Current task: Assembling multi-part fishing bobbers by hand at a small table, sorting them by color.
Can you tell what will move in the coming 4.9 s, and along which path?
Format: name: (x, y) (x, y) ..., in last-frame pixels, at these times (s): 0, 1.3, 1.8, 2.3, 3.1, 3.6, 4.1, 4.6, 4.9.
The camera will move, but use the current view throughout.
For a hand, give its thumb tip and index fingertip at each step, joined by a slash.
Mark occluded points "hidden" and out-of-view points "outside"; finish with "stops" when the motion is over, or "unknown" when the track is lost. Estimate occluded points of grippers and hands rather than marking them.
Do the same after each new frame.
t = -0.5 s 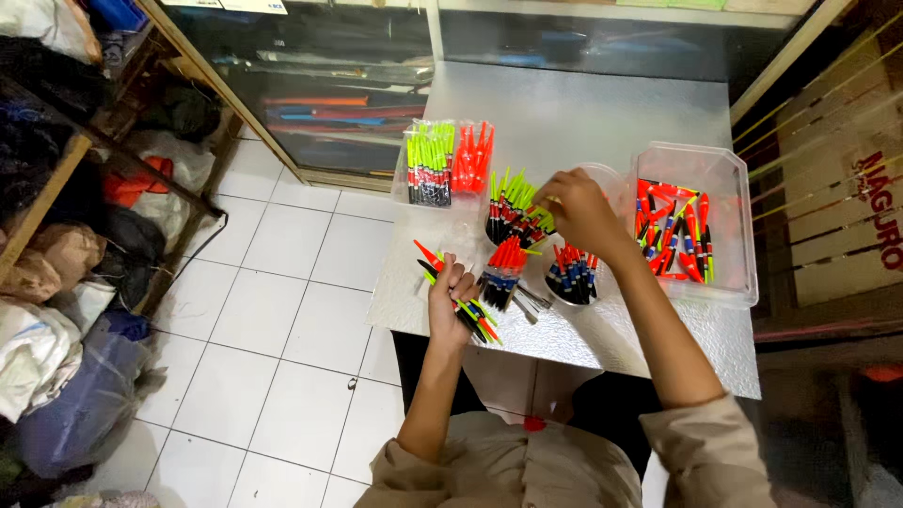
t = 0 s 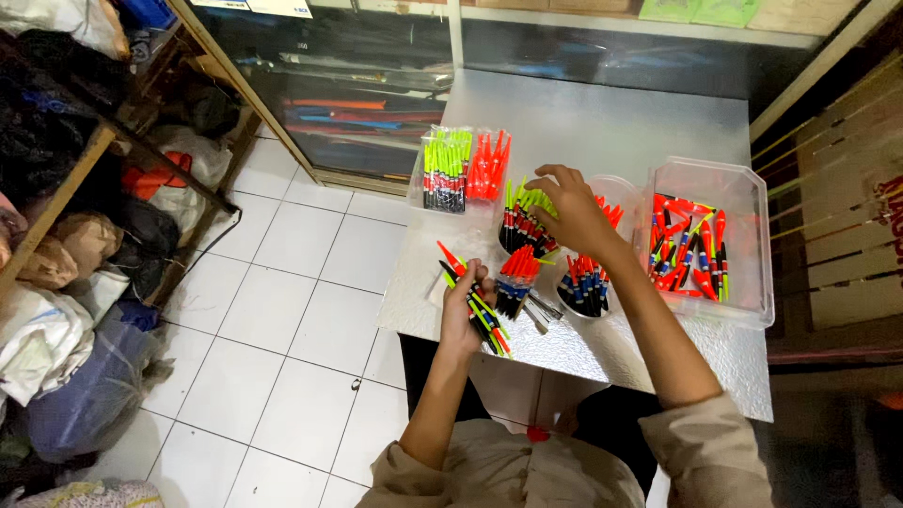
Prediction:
bunch of mixed fishing bobbers: (476, 303) (475, 297) (479, 305) (506, 321) (501, 305) (521, 304) (510, 306) (476, 289) (463, 285)
orange-red bobber: (453, 260) (447, 253) (460, 257) (500, 253) hidden hidden hidden hidden hidden
green-tipped black bobber: hidden (543, 259) (516, 217) hidden hidden hidden hidden hidden hidden
green-tipped black bobber: hidden hidden hidden hidden hidden (531, 298) (544, 279) (546, 207) (532, 212)
left hand: (474, 261)/(480, 262) (472, 258)/(475, 253) (485, 266)/(489, 260) (524, 283)/(525, 280) (501, 263)/(506, 251) (520, 259)/(521, 246) (487, 260)/(497, 248) (453, 250)/(456, 240) (444, 247)/(444, 238)
right hand: (531, 208)/(527, 189) (558, 290)/(557, 273) (524, 219)/(531, 219) (502, 264)/(499, 252) (627, 199)/(642, 178) (535, 306)/(539, 293) (568, 265)/(569, 261) (565, 180)/(566, 181) (543, 185)/(545, 168)

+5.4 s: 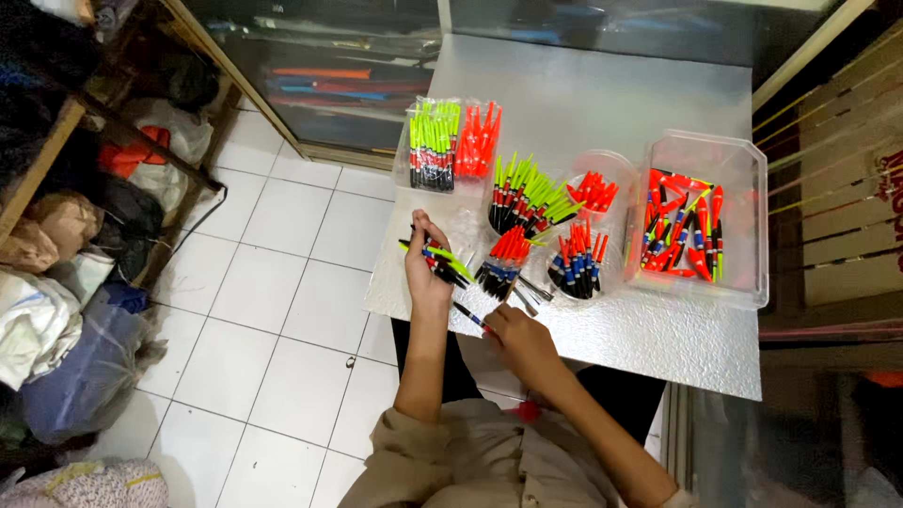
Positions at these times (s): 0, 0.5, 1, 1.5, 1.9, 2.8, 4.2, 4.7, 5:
bunch of mixed fishing bobbers: (439, 261) (459, 296) (503, 310) (510, 307) (477, 304) (474, 293) (470, 302) (467, 301) (485, 290)
slim red, blue and black bobber: (474, 319) (607, 279) (586, 249) hidden hidden hidden hidden hidden hidden
green-tipped black bobber: hidden hidden hidden (528, 288) (564, 211) hidden hidden hidden hidden
green-tipped black bobber: hidden hidden hidden hidden hidden hidden (485, 307) (483, 306) (501, 297)
left hand: (418, 222)/(418, 212) (446, 253)/(446, 241) (498, 266)/(500, 248) (511, 264)/(510, 241) (470, 262)/(471, 241) (470, 255)/(464, 229) (465, 263)/(460, 240) (463, 263)/(457, 238) (482, 249)/(477, 221)
right hand: (490, 334)/(486, 324) (625, 295)/(630, 279) (590, 248)/(591, 225) (538, 304)/(539, 291) (590, 193)/(585, 209) (537, 222)/(534, 223) (568, 167)/(579, 151) (542, 169)/(555, 153) (518, 272)/(513, 259)

